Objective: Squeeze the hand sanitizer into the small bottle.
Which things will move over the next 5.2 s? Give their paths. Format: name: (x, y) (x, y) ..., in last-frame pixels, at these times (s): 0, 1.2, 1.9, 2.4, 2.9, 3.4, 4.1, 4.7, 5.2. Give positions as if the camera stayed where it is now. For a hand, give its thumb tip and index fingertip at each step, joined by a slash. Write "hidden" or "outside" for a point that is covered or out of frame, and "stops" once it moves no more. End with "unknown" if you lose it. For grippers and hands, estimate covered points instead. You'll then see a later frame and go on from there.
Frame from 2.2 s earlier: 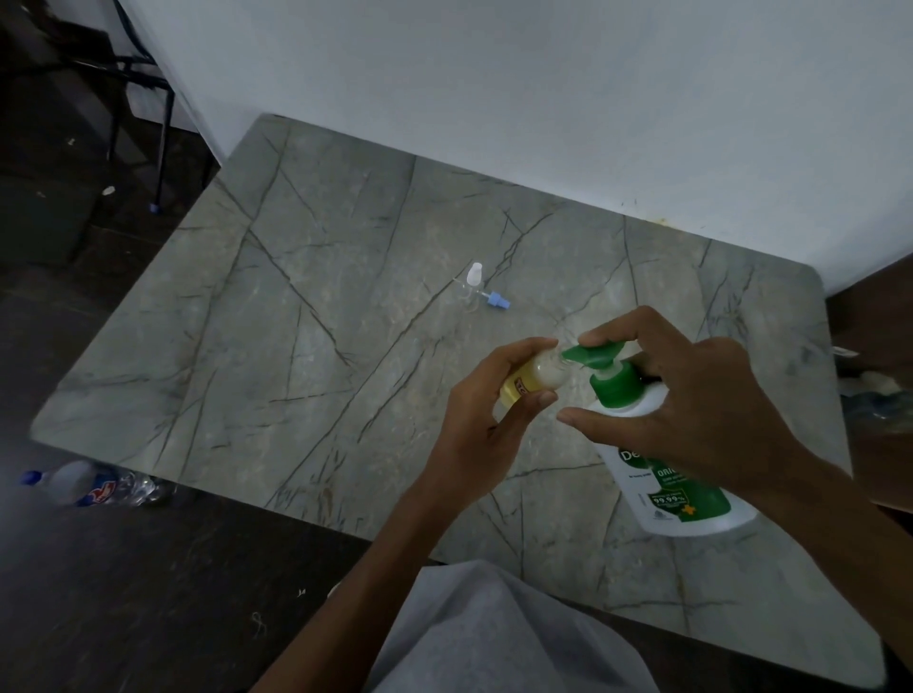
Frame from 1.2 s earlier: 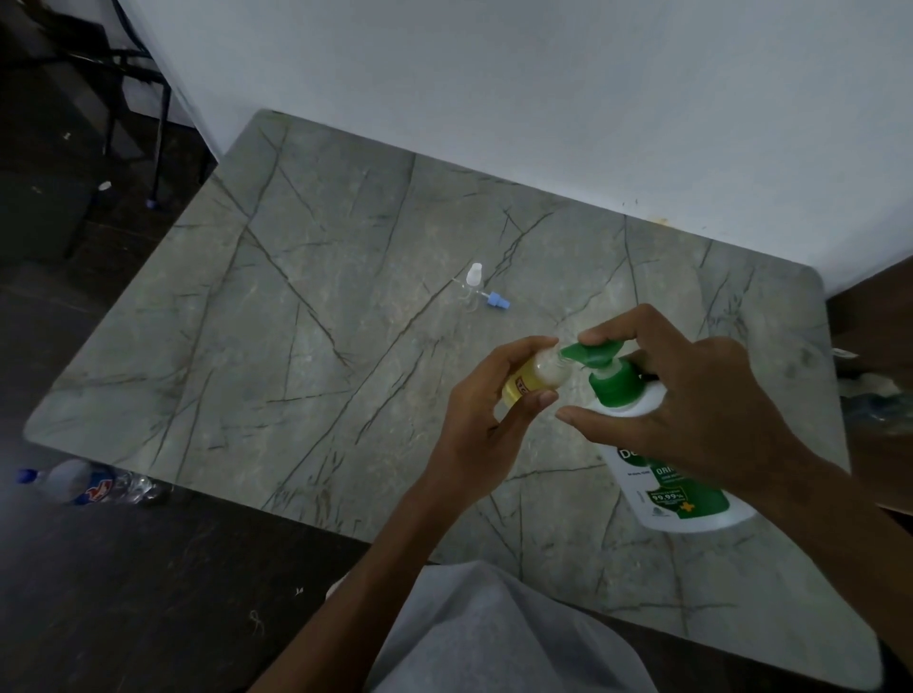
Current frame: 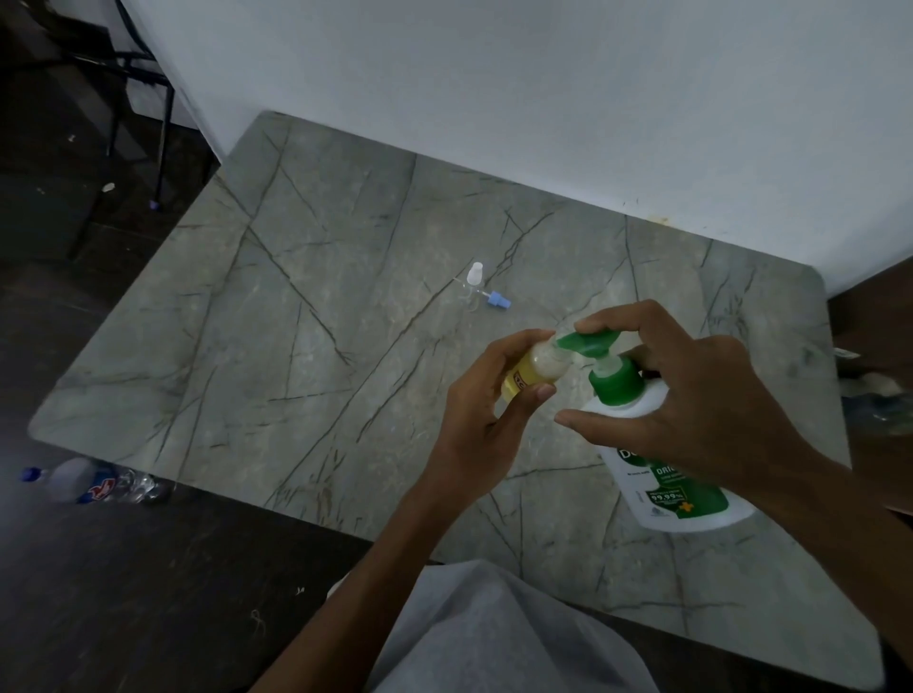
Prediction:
white sanitizer bottle with green pump: (656, 456) (659, 459) (657, 452) (661, 449) (666, 452) (674, 455) (686, 446) (665, 426) (660, 428)
small bottle of yellow liquid: (531, 372) (533, 376) (533, 371) (534, 367) (543, 368) (546, 370) (569, 377) (611, 375) (630, 378)
left hand: (543, 376)/(540, 332) (546, 379)/(544, 336) (546, 374)/(542, 332) (548, 369)/(545, 329) (554, 372)/(552, 330) (560, 376)/(557, 333) (583, 382)/(573, 341) (616, 381)/(615, 334) (639, 386)/(629, 346)
right hand: (566, 427)/(583, 330) (567, 423)/(590, 342) (569, 421)/(587, 327) (572, 420)/(591, 323) (579, 417)/(600, 330) (587, 420)/(606, 334) (625, 426)/(643, 325) (626, 436)/(679, 317) (636, 441)/(689, 334)

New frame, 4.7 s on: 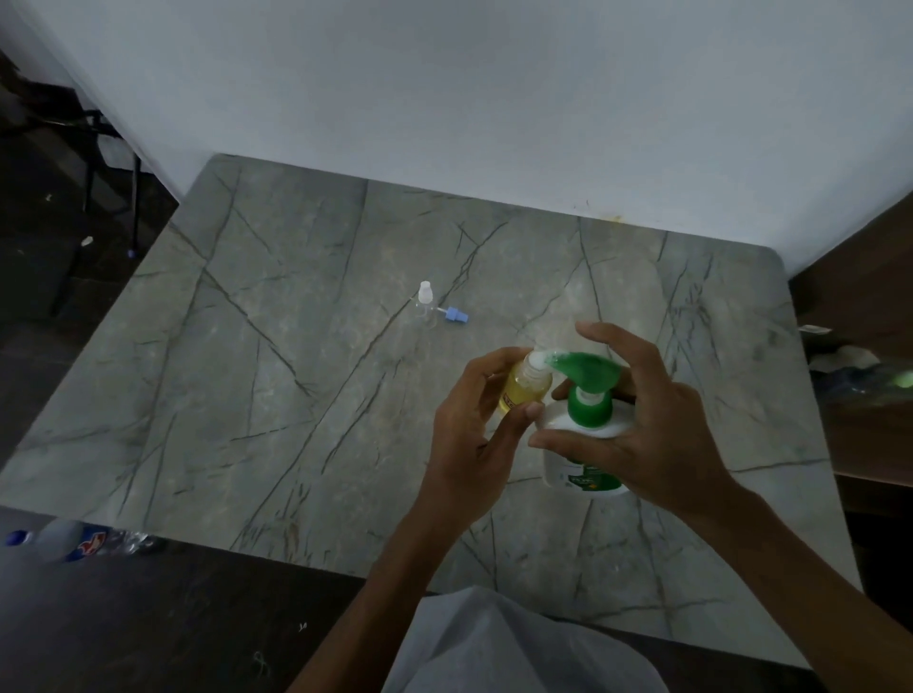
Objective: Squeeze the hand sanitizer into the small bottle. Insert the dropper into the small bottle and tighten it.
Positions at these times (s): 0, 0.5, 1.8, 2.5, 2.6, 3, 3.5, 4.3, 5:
white sanitizer bottle with green pump: (588, 432) (600, 432) (599, 342) (593, 325) stops
small bottle of yellow liquid: (524, 387) (542, 389) (524, 385) (465, 384) (449, 383) (401, 369) (386, 359) (449, 360) (462, 364)
blue dropper cap with tube: (455, 316) (455, 316) (455, 316) (455, 316) (455, 316) (455, 313) (478, 308) (542, 340) (511, 332)
left hand: (530, 393)/(521, 347) (551, 396)/(539, 356) (535, 394)/(521, 366) (477, 392)/(458, 366) (464, 393)/(448, 366) (413, 376)/(404, 353) (396, 368)/(390, 345) (462, 369)/(452, 340) (476, 371)/(469, 339)
right hand: (538, 448)/(578, 324) (557, 451)/(599, 338) (584, 350)/(618, 300) (595, 365)/(620, 359) (536, 352)/(546, 343) (450, 326)/(454, 300) (473, 311)/(476, 303) (527, 353)/(535, 324) (501, 348)/(502, 320)

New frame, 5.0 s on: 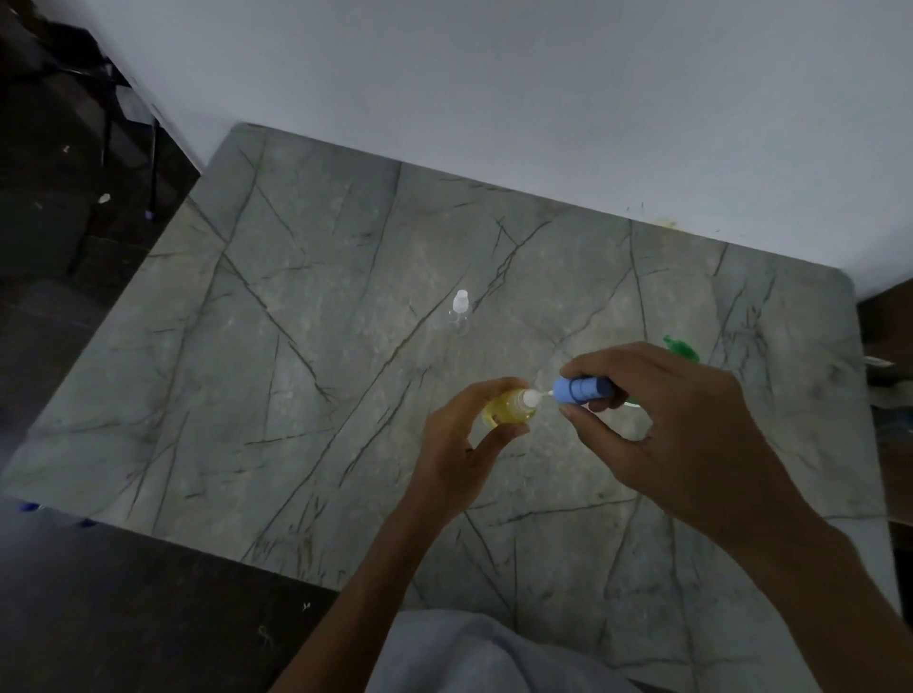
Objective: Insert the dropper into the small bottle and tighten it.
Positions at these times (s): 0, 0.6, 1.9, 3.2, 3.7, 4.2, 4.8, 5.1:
small bottle of yellow liquid: (509, 409) (504, 420) (503, 438) (506, 429) (503, 428) (497, 423) (506, 426) (505, 427)
blue dropper cap with tube: (578, 390) (537, 409) (523, 431) (530, 417) (528, 408) (520, 402) (520, 424) (520, 420)
left hand: (525, 418)/(518, 379) (524, 432)/(516, 391) (511, 448)/(510, 407) (516, 436)/(513, 400) (510, 436)/(507, 393) (510, 429)/(503, 385) (513, 436)/(509, 396) (509, 436)/(509, 395)
right hand: (566, 411)/(570, 378) (528, 428)/(528, 399) (508, 441)/(519, 414) (528, 432)/(518, 410) (509, 476)/(502, 384) (510, 481)/(511, 382) (509, 439)/(499, 393) (497, 471)/(498, 399)

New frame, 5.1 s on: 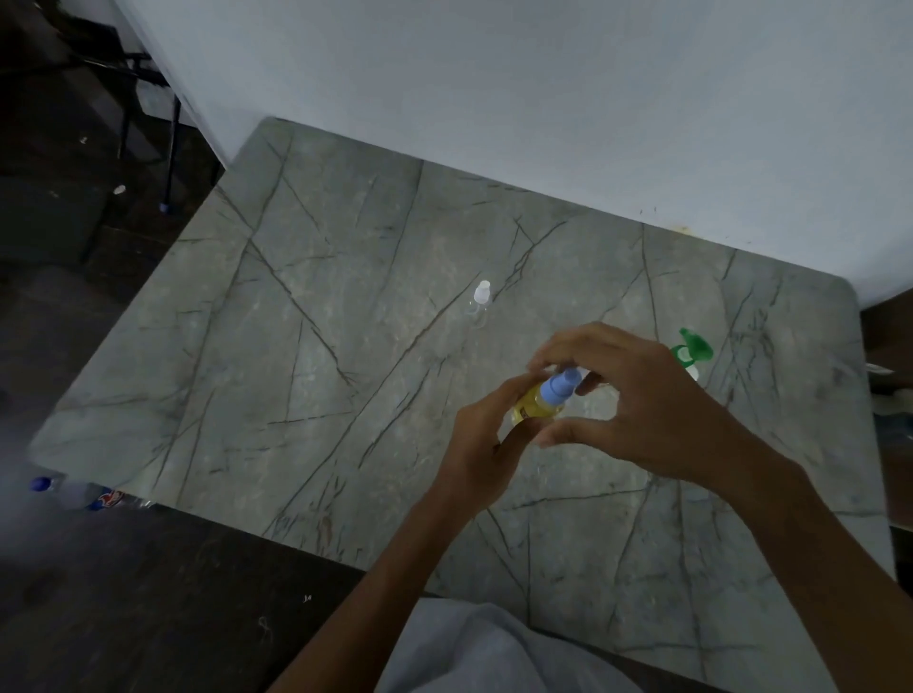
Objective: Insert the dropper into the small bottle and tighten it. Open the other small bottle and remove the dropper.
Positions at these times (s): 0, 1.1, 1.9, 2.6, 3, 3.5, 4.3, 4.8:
small bottle of yellow liquid: (532, 404) (528, 410) (537, 412) (568, 331) (557, 329) stops
blue dropper cap with tube: (559, 386) (558, 391) (548, 392) (575, 318) (564, 320) (562, 322) (564, 312) (564, 312)
left hand: (536, 413)/(536, 374) (541, 415)/(540, 379) (539, 413)/(540, 381) (509, 357)/(514, 337) (497, 349)/(502, 333) (489, 350)/(494, 335) (451, 319)/(449, 304) (478, 328)/(465, 289)
right hand: (534, 435)/(533, 371) (547, 407)/(548, 380) (520, 430)/(538, 392) (554, 333)/(565, 337) (547, 332)/(561, 341) (544, 336)/(552, 331) (468, 313)/(474, 284) (471, 300)/(485, 288)

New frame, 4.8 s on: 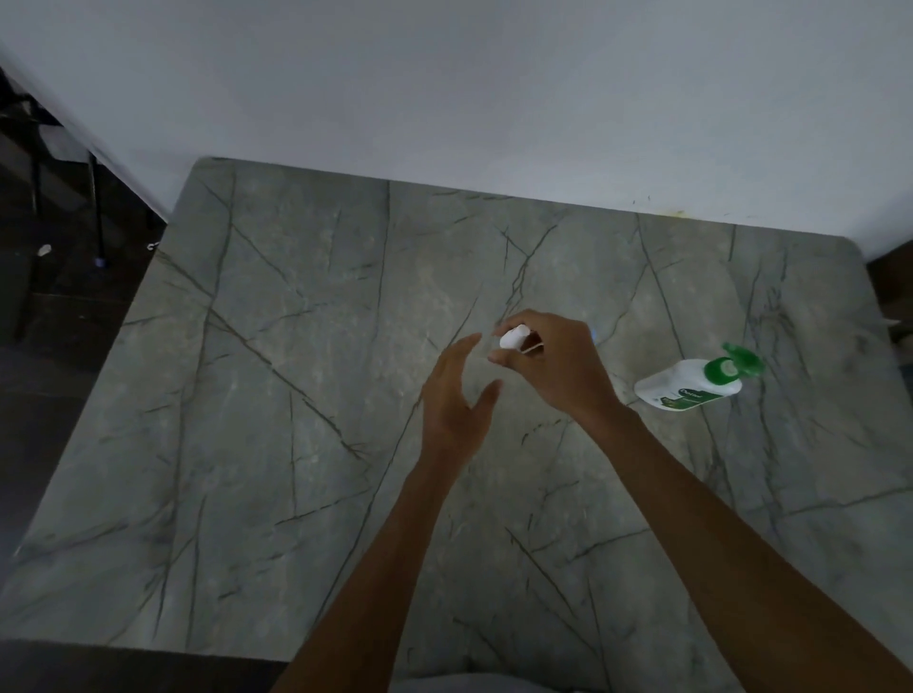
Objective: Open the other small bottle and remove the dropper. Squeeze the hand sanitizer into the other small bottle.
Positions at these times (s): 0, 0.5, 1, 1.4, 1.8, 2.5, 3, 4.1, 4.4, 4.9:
white sanitizer bottle with green pump: (690, 383) (690, 383) (690, 383) (690, 383) (690, 383) (690, 383) (690, 383) (690, 383) (708, 385) (715, 387)
small clear bottle: (504, 353) (577, 409) (613, 431) (613, 440) (602, 451) (563, 444) (529, 444) (555, 454) (591, 467) (667, 435)
white dropper cap with tube: (515, 337) (618, 359) (683, 400) (695, 421) (681, 422) (737, 339) (627, 291) (591, 350) stops
left hand: (498, 379)/(475, 336) (613, 421)/(577, 376) (663, 450)/(624, 394) (661, 461)/(619, 410) (653, 470)/(611, 417) (595, 457)/(562, 413) (562, 460)/(534, 417) (587, 473)/(567, 427) (629, 493)/(602, 443) (695, 465)/(697, 422)
right hand: (489, 353)/(501, 335) (597, 365)/(611, 358) (699, 465)/(663, 367) (679, 476)/(650, 394) (653, 457)/(640, 416) (717, 356)/(698, 333) (616, 293)/(614, 285) (735, 393)/(793, 382) (718, 378)/(744, 340) (734, 363)/(736, 342)

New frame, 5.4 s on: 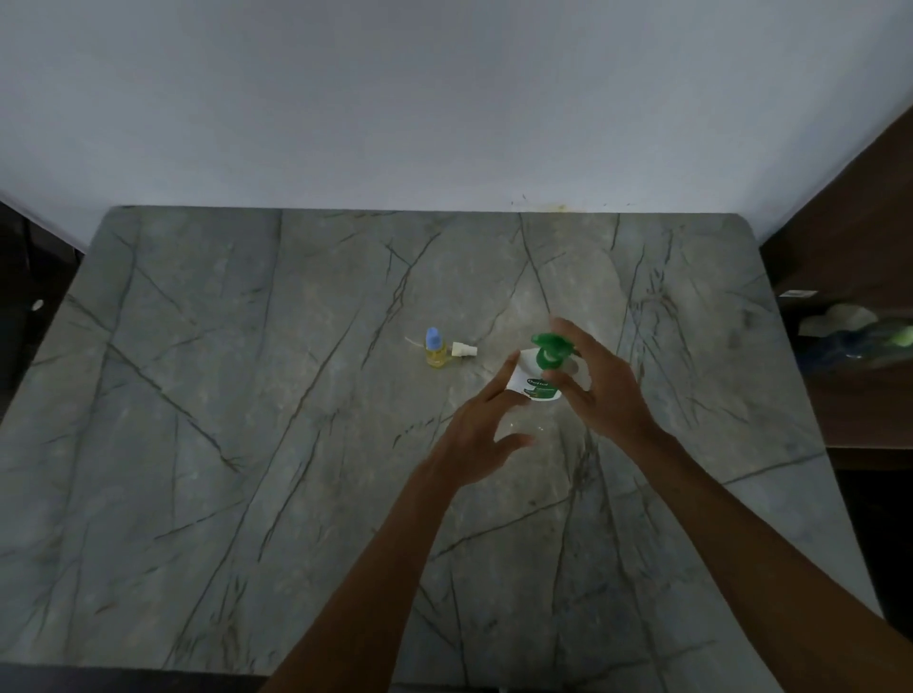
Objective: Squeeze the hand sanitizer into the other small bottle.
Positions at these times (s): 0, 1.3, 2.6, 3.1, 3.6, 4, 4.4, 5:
white sanitizer bottle with green pump: (542, 372) (497, 489) (425, 534) (441, 538) (451, 539) (459, 538) (458, 546) (436, 555)
small clear bottle: (509, 421) (355, 466) (291, 476) (302, 483) (312, 491) (316, 496) (318, 501) (304, 498)
left hand: (532, 440)/(533, 393) (366, 482)/(373, 427) (314, 481)/(301, 412) (329, 485)/(307, 414) (345, 495)/(315, 424) (354, 502)/(319, 435) (356, 507)/(321, 439) (339, 506)/(305, 443)
right hand: (544, 369)/(555, 318) (419, 472)/(469, 355) (271, 567)/(238, 424) (293, 578)/(260, 439) (308, 584)/(285, 443) (315, 583)/(304, 449) (310, 589)/(307, 472) (287, 600)/(273, 461)

